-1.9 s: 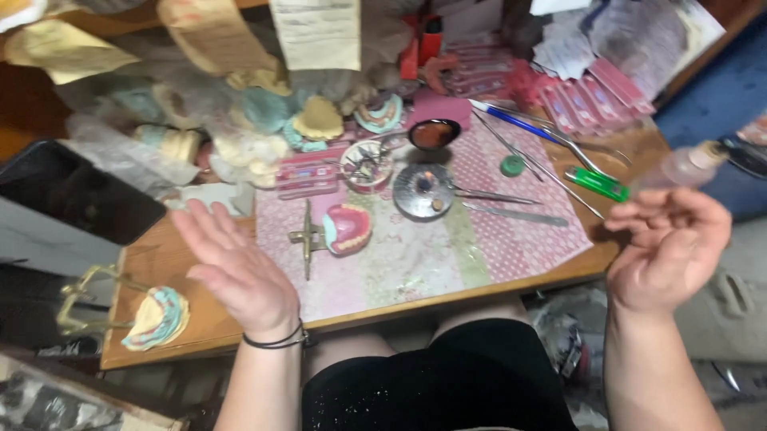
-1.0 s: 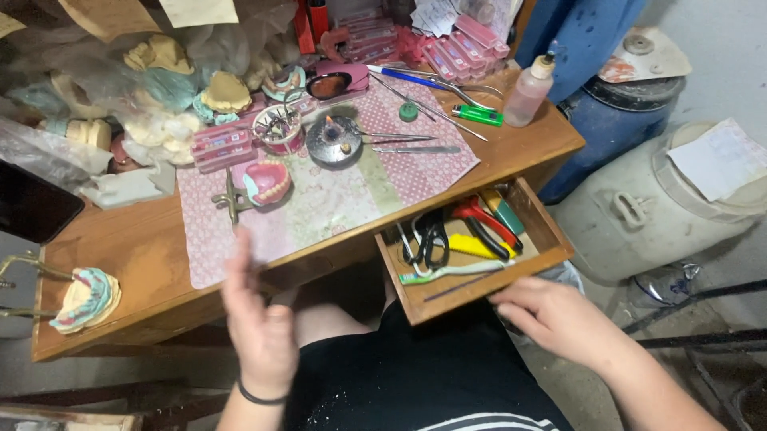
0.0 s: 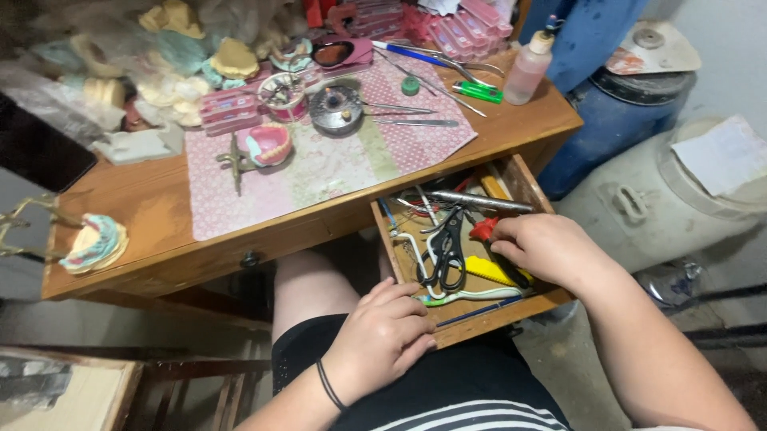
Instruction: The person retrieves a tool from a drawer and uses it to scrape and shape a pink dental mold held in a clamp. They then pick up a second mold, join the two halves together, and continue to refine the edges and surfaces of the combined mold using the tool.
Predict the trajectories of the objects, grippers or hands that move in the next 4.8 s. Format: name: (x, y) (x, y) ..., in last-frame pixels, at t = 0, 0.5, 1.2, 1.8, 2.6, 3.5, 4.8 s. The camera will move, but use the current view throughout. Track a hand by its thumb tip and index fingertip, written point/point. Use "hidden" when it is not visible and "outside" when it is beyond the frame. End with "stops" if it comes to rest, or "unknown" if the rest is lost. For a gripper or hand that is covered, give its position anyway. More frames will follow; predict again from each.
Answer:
wooden drawer: (470, 254) (470, 254) (470, 254) (470, 254) (470, 254) (470, 254) (475, 235)
black scissors: (447, 254) (447, 254) (447, 254) (447, 254) (453, 287) (458, 291) (449, 260)
red and black handled pliers: (485, 231) (432, 208) hidden hidden hidden hidden (480, 214)
left hand: (434, 337)/(431, 331) (428, 340)/(430, 325) (429, 342)/(426, 324) (429, 345)/(425, 323) (431, 339)/(422, 324) (429, 337)/(423, 323) (376, 254)/(380, 229)
right hand: (496, 246)/(499, 244) (466, 225)/(437, 211) (452, 218)/(442, 214) (449, 220)/(432, 207) (443, 256)/(460, 230) (477, 250)/(462, 245) (497, 305)/(483, 258)

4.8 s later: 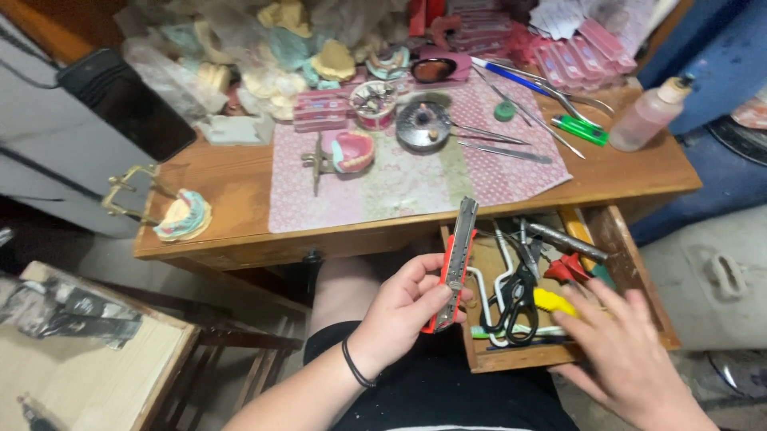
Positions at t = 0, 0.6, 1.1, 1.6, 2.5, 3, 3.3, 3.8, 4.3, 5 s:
red and silver utility knife: (453, 266) (314, 258) (31, 361) (44, 345) hidden hidden hidden hidden hidden hidden
pink denture mold on brass clamp: (345, 153) (345, 153) (345, 153) (345, 153) (345, 153) (350, 150) (355, 152) (384, 164) (387, 150) (360, 130)
metal wax spatula: (489, 133) (489, 133) hidden hidden (489, 143) (521, 126) (467, 160) (424, 147) (441, 140) (486, 131)
left hand: (448, 291)/(456, 263) (306, 282)/(320, 256) (48, 366)/(40, 360) (76, 359)/(41, 366) (356, 182)/(318, 117) (359, 176)/(341, 129) (357, 171)/(344, 129) (371, 171)/(373, 114) (349, 141)/(379, 119) (325, 109)/(350, 113)
right hand: (560, 369)/(557, 316) (509, 224)/(549, 185) unknown

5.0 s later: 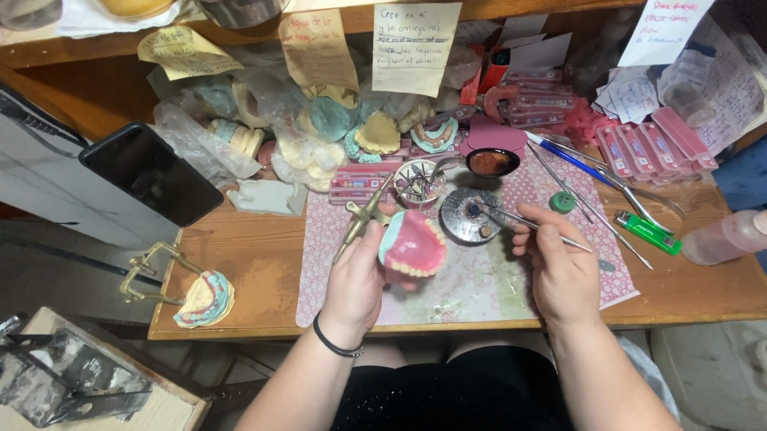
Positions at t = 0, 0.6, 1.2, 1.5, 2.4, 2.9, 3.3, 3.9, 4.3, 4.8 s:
pink denture mold on brass clamp: (407, 241) (412, 227) (417, 230) (418, 230) (415, 230) (416, 227) stops
metal wax spatula: (539, 229) (560, 183) (535, 224) (477, 247) (486, 252) (556, 177) (559, 190) (487, 249) (492, 253) (557, 184)
left hand: (371, 220)/(396, 220) (380, 196)/(408, 204) (386, 211)/(409, 196) (387, 211)/(409, 199) (386, 212)/(405, 197) (386, 214)/(405, 198) stops
right hand: (545, 224)/(528, 208) (572, 177)/(554, 173) (549, 222)/(531, 218) (488, 254)/(473, 248) (495, 258)/(482, 254) (564, 171)/(554, 171) (571, 187)/(560, 185) (496, 256)/(483, 250) (499, 258)/(487, 253) (568, 178)/(554, 179)

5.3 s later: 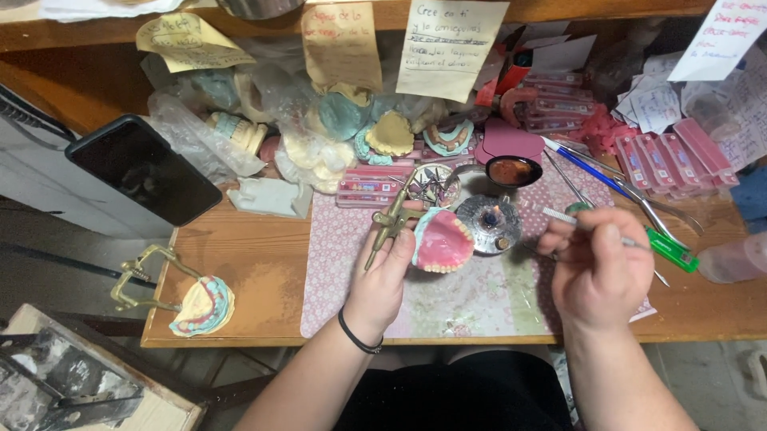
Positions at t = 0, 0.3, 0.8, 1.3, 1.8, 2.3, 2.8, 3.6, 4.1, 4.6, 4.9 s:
pink denture mold on brass clamp: (436, 238) (434, 239) (435, 238) (432, 235) (432, 230) (425, 228) stops
metal wax spatula: (593, 227) (514, 272) (521, 275) (587, 201) (592, 207) (492, 269) (503, 269) (586, 203) (513, 259) (519, 267) (526, 264)
left hand: (408, 230)/(420, 207) (409, 231)/(420, 206) (408, 231)/(417, 204) (404, 228)/(413, 200) (402, 232)/(408, 194) (391, 235)/(400, 204) (391, 236)/(399, 207) (393, 233)/(396, 193) (389, 231)/(378, 192) (390, 231)/(391, 194) (393, 234)/(398, 199)
right hand: (602, 224)/(582, 221) (532, 283)/(512, 272) (536, 285)/(516, 275) (601, 194)/(583, 193) (610, 206)/(589, 202) (506, 284)/(488, 268) (519, 281)/(502, 267) (605, 199)/(588, 196) (521, 275)/(507, 261) (532, 275)/(514, 264) (542, 277)/(526, 265)

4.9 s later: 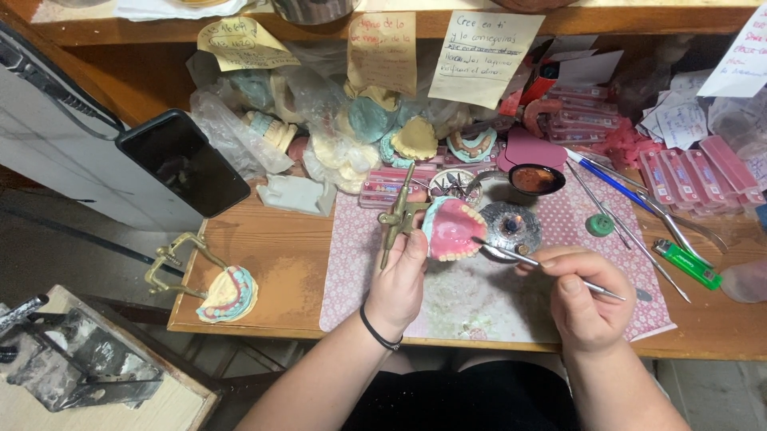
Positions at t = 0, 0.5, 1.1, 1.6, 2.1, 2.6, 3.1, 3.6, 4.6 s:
metal wax spatula: (548, 268) (606, 212) (560, 259) (516, 266) (522, 277) (526, 287) (608, 209) (611, 238) (523, 281)
left hand: (417, 232)/(423, 199) (418, 231)/(417, 201) (415, 231)/(425, 207) (415, 234)/(424, 210) (414, 236)/(423, 218) (415, 234)/(420, 206) (420, 233)/(411, 199) (425, 232)/(416, 195) (413, 231)/(404, 193)
right hand: (564, 282)/(548, 270) (620, 204)/(603, 205) (565, 262)/(544, 251) (530, 281)/(512, 267) (536, 288)/(518, 275) (543, 299)/(524, 286) (615, 204)/(604, 200) (621, 236)/(605, 232) (533, 294)/(515, 280)

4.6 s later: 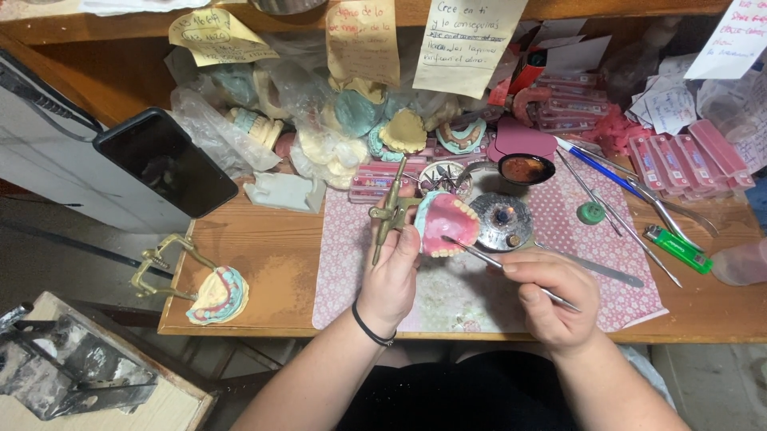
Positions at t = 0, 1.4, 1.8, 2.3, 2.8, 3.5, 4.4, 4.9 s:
pink denture mold on brass clamp: (440, 223) (439, 223) (442, 224) (431, 240) (432, 259) (439, 270) (437, 258) (437, 262)
metal wax spatula: (512, 273) (532, 271) (577, 248) (598, 204) (541, 247) (506, 262) (601, 191) (517, 249)
left hand: (401, 226)/(392, 188) (400, 224)/(400, 188) (403, 224)/(408, 188) (386, 224)/(423, 199) (373, 229)/(429, 213) (389, 230)/(443, 223) (408, 218)/(433, 208) (422, 224)/(452, 215)
right hand: (522, 286)/(504, 272) (543, 283)/(521, 268) (587, 258)/(566, 246) (606, 197)/(592, 196) (568, 243)/(543, 239) (529, 259)/(509, 257) (614, 180)/(599, 182) (545, 242)/(525, 240)

